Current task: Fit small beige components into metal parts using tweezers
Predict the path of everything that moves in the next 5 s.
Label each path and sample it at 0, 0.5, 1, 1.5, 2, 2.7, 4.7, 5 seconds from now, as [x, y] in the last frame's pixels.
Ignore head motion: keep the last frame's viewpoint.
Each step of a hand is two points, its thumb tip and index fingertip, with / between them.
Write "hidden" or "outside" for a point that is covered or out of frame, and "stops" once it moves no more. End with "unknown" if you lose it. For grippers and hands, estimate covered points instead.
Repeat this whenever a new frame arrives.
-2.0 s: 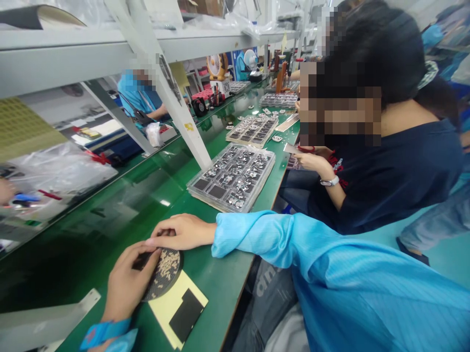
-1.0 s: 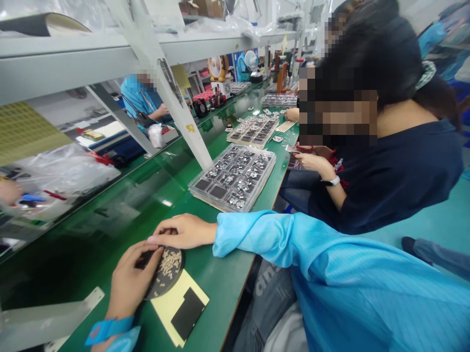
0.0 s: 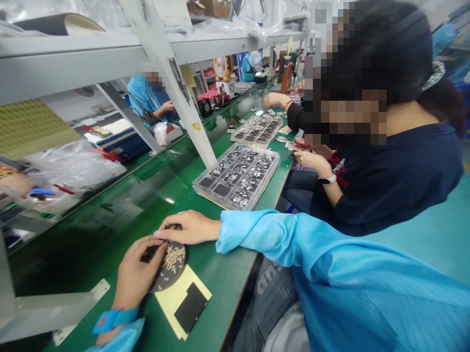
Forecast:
left hand: [166, 245]/[162, 244] [166, 246]/[162, 244] [167, 245]/[162, 244] [167, 245]/[163, 244] [164, 245]/[161, 240] [157, 247]/[157, 243] [194, 246]/[198, 239] [190, 242]/[191, 232]
right hand: [153, 238]/[161, 237] [153, 238]/[161, 237] [153, 238]/[161, 238] [153, 239]/[161, 239] [154, 238]/[157, 236] [153, 247]/[153, 236] [259, 126]/[261, 122] [227, 165]/[222, 164]

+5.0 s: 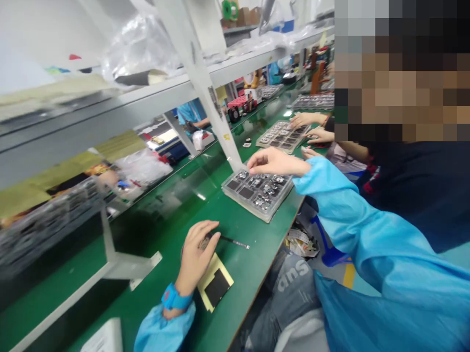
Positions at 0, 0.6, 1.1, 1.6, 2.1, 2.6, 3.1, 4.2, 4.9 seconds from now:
thin flat grey strip: hidden [181, 258] [181, 265] [182, 267] [181, 262] [186, 257] [195, 258] [192, 259] [199, 252]
left hand: [217, 234]/[218, 226] [196, 265]/[201, 249] [197, 271]/[197, 255] [198, 273]/[197, 256] [184, 265]/[185, 254] [191, 259]/[192, 249] [203, 259]/[202, 251] [198, 260]/[198, 252] [195, 259]/[194, 244]
right hand: [250, 172]/[246, 170] [199, 266]/[194, 262] [199, 272]/[195, 264] [200, 271]/[196, 263] [249, 182]/[247, 172] [245, 195]/[244, 192] [211, 261]/[206, 255] [215, 261]/[211, 258] [223, 253]/[218, 251]

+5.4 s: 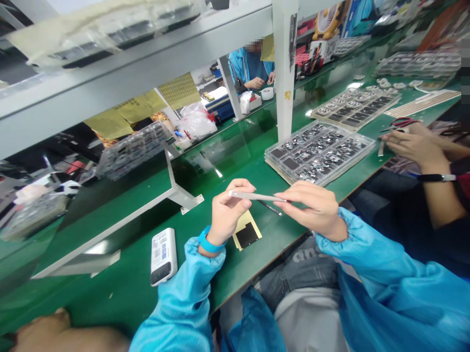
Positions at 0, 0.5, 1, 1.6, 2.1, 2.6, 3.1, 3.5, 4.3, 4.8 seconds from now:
black tweezers: [269, 207] [269, 207] [269, 207] [269, 207] [269, 207] [269, 207] [269, 207] [269, 207] [241, 175] [241, 179]
thin flat grey strip: [257, 197] [256, 200] [256, 202] [256, 202] [256, 201] [269, 192] hidden hidden hidden hidden
left hand: [249, 202]/[251, 190] [250, 203]/[251, 193] [250, 203]/[250, 197] [250, 202]/[252, 197] [250, 201]/[253, 196] [260, 198]/[259, 189] [265, 201]/[266, 197] [248, 188]/[248, 185] [231, 182]/[233, 180] [234, 187]/[234, 186]
right hand: [277, 203]/[275, 199] [275, 208]/[272, 204] [275, 212]/[273, 208] [275, 211]/[273, 210] [276, 211]/[274, 210] [285, 200]/[287, 198] [363, 118]/[361, 116] [318, 148]/[315, 147] [243, 178]/[246, 177] [243, 180]/[244, 182]

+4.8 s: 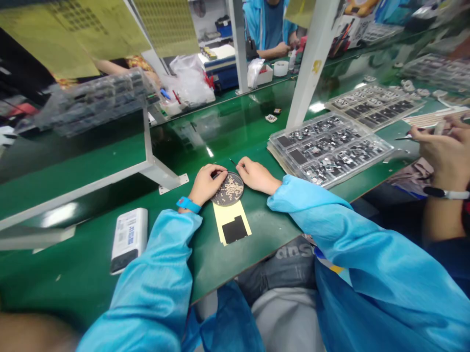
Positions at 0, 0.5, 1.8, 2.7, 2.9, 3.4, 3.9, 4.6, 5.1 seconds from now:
left hand: [227, 172]/[227, 171] [222, 177]/[223, 178] [227, 177]/[221, 184] [222, 172]/[220, 178] stops
right hand: [238, 166]/[239, 169] [239, 165]/[240, 168] [239, 165]/[230, 163] [237, 170]/[232, 164] [235, 171]/[232, 164] stops

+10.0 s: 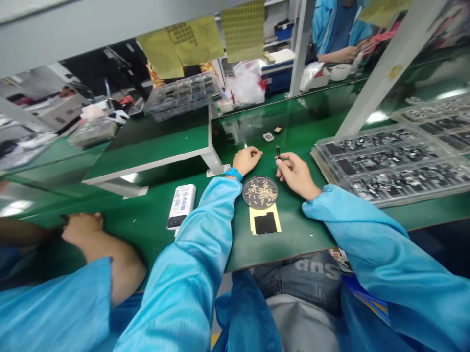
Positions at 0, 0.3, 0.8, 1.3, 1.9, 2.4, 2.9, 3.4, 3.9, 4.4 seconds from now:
black tweezers: [279, 159] [280, 155] [285, 154] [283, 188] stops
small white-silver square metal part: [268, 137] [266, 136] [259, 140] [248, 185] [254, 202] [256, 203] [255, 203] stops
left hand: [261, 153]/[261, 154] [269, 141]/[260, 129] [264, 146]/[261, 139] [263, 186]/[256, 185] [261, 200]/[256, 197] [261, 201]/[259, 196] [262, 202]/[259, 196] [260, 198]/[260, 194] [259, 198]/[259, 193] [255, 195]/[256, 190]
right hand: [275, 160]/[276, 161] [277, 159]/[279, 163] [280, 162]/[283, 164] [273, 198]/[275, 193] [273, 202]/[275, 198] [271, 201]/[272, 195] [271, 202]/[269, 196] [274, 202]/[274, 194] [272, 202]/[272, 196] [276, 200]/[277, 196]

